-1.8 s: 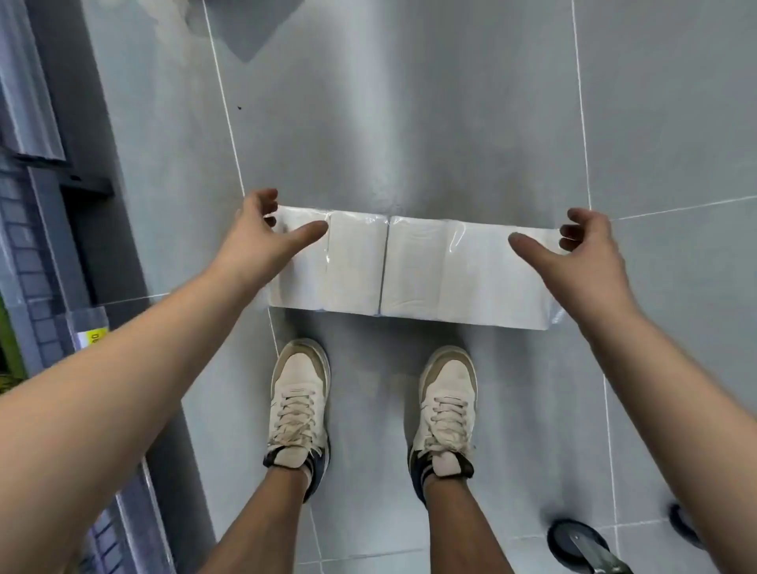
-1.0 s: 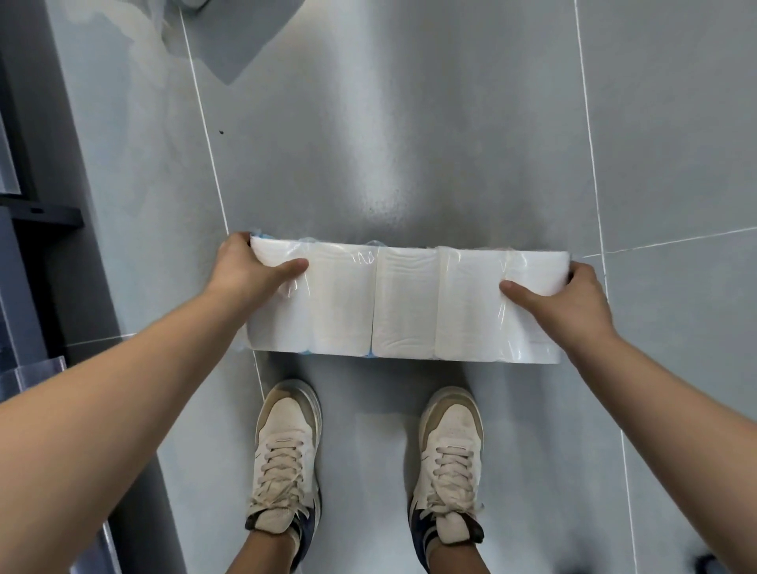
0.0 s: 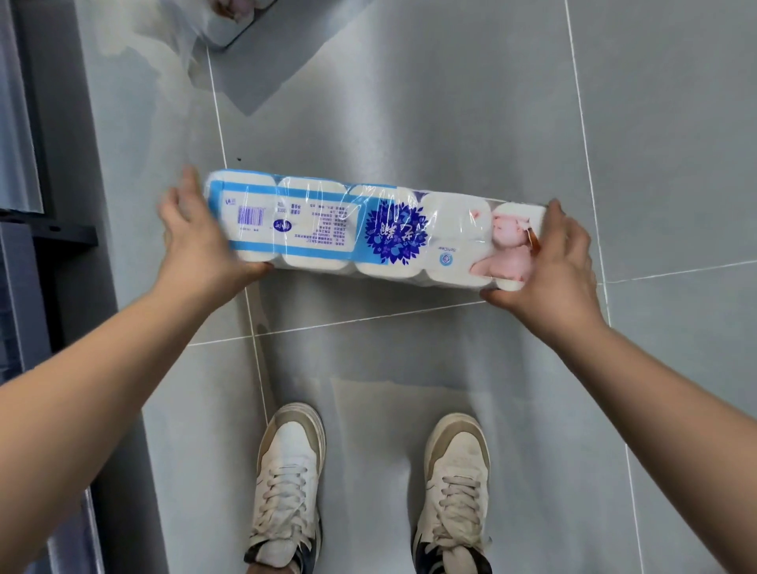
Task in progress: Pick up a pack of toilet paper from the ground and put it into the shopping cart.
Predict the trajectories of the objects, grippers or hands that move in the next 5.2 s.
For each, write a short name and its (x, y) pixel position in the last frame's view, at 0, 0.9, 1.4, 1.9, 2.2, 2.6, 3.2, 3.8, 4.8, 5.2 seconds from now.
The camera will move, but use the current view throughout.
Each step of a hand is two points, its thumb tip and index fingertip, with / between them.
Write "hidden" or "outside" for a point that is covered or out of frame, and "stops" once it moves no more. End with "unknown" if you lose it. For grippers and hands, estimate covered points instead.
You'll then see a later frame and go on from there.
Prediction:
blue and white toilet paper pack: (378, 231) (395, 165) hidden hidden hidden hidden hidden hidden hidden hidden
left hand: (275, 262)/(194, 173) (246, 232)/(194, 94) unknown
right hand: (481, 289)/(552, 204) (557, 232)/(595, 103) unknown

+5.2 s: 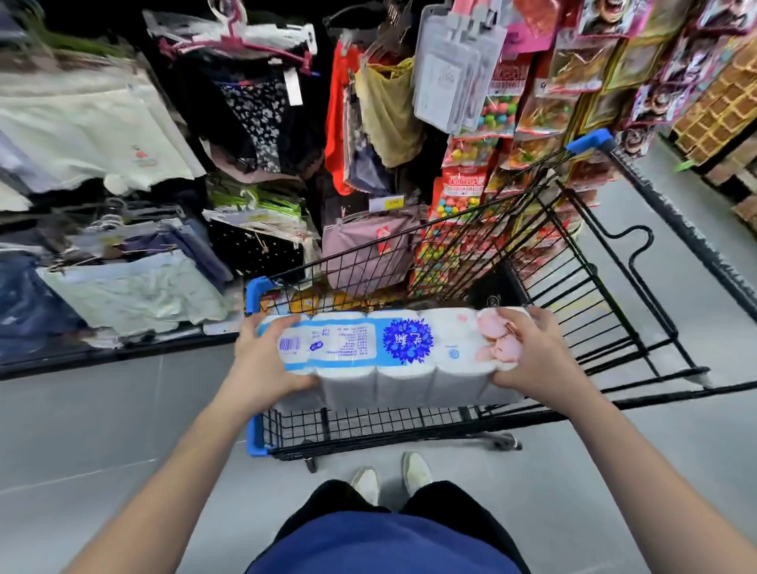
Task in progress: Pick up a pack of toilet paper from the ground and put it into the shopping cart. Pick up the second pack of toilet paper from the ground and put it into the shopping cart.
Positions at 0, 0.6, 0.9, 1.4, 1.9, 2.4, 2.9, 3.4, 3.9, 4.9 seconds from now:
blue and white toilet paper pack: (396, 353) (407, 375) (396, 385) (387, 402) (385, 407) (385, 407) (385, 407) (385, 407) hidden hidden
left hand: (318, 381)/(297, 320) (350, 408)/(323, 356) (343, 419)/(317, 369) (331, 430)/(307, 386) (340, 368)/(311, 335) (313, 249)/(268, 216) outside unknown
right hand: (494, 380)/(499, 316) (482, 393)/(482, 339) (464, 401)/(466, 353) (456, 423)/(452, 375) (419, 359)/(426, 324) (374, 240)/(371, 190) (150, 427)/(102, 337) unknown

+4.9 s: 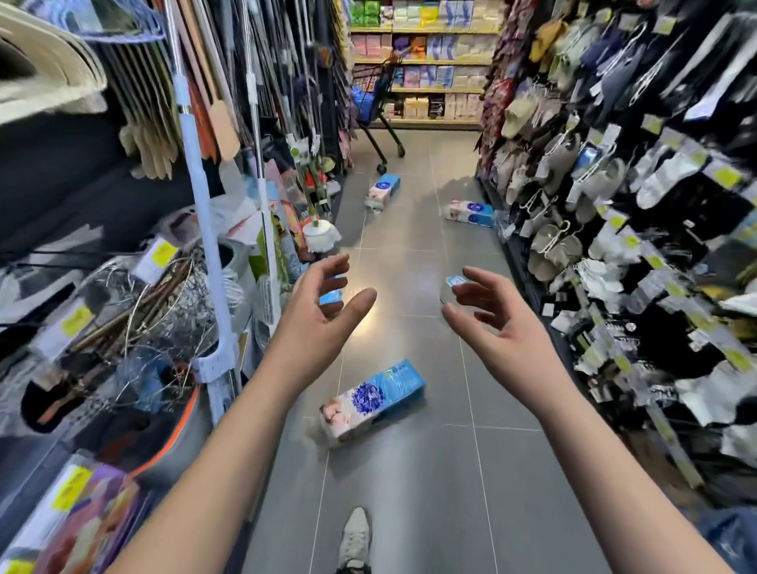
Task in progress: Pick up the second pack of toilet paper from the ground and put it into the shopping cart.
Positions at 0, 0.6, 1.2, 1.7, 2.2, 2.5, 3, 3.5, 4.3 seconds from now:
blue and white toilet paper pack: (371, 400) (371, 400) (371, 400) (371, 400) (371, 400) (371, 400) (371, 400) (375, 398) (363, 357)
left hand: (372, 289)/(350, 254) (348, 205)/(336, 191) (349, 203)/(332, 195) (338, 279)/(322, 281) (346, 366)/(330, 368) (350, 383)/(334, 384) (342, 404)/(319, 405) (348, 400)/(327, 410) (340, 359)/(321, 362)
right hand: (446, 309)/(461, 272) (394, 207)/(405, 194) (393, 201)/(394, 192) (382, 266)/(384, 261) (386, 341)/(389, 336) (387, 357)/(392, 351) (389, 370)/(397, 361) (393, 374)/(404, 365) (386, 342)/(401, 333)

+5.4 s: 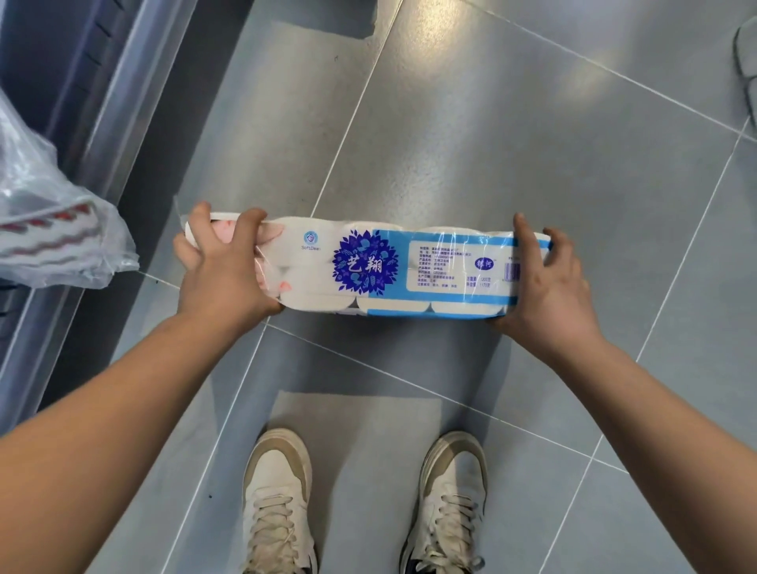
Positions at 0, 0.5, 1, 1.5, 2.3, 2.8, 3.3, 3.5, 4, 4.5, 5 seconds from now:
blue and white toilet paper pack: (373, 267) (384, 245) hidden hidden hidden hidden hidden hidden hidden hidden hidden
left hand: (286, 299)/(267, 217) (269, 281)/(246, 188) unknown
right hand: (479, 314)/(521, 220) (512, 301)/(563, 197) unknown

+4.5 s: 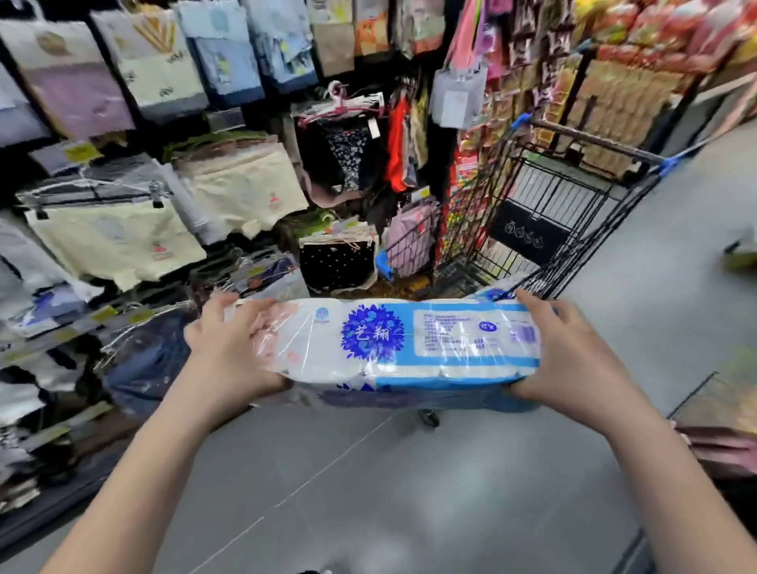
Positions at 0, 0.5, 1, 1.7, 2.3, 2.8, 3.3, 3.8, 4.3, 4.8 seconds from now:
blue and white toilet paper pack: (384, 352) (497, 270) (545, 236) (579, 197) (514, 186) (485, 212) (475, 246) (468, 267) (468, 271) (480, 252)
left hand: (288, 382)/(274, 300) (415, 274)/(423, 217) (471, 240)/(482, 191) (510, 219)/(499, 179) (468, 215)/(445, 186) (455, 243)/(425, 221) (459, 277)/(429, 257) (451, 296)/(425, 277) (458, 303)/(428, 287) (445, 241)/(417, 233)
right hand: (500, 392)/(516, 291) (591, 328)/(631, 258) (624, 289)/(666, 233) (644, 224)/(646, 182) (565, 200)/(557, 165) (524, 220)/(509, 189) (508, 248)/(494, 225) (503, 269)/(487, 245) (502, 272)/(493, 260) (479, 211)/(472, 203)

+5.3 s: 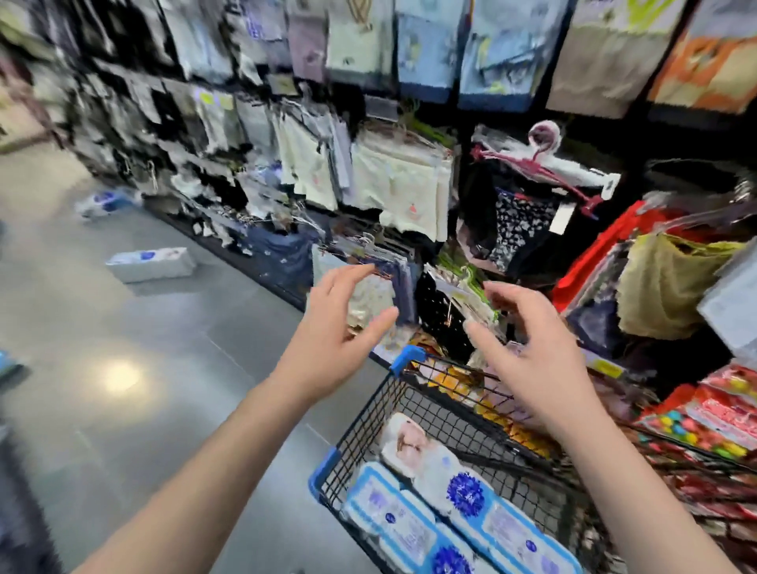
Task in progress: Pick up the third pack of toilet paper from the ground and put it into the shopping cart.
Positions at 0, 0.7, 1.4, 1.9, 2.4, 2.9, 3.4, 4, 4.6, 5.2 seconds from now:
left hand: (391, 312)/(375, 271) outside outside outside outside outside outside outside (44, 162)/(43, 156) (104, 245)/(105, 235)
right hand: (470, 328)/(484, 289) outside outside outside outside outside outside (3, 100)/(8, 93) (74, 157)/(86, 151) (140, 236)/(152, 222)

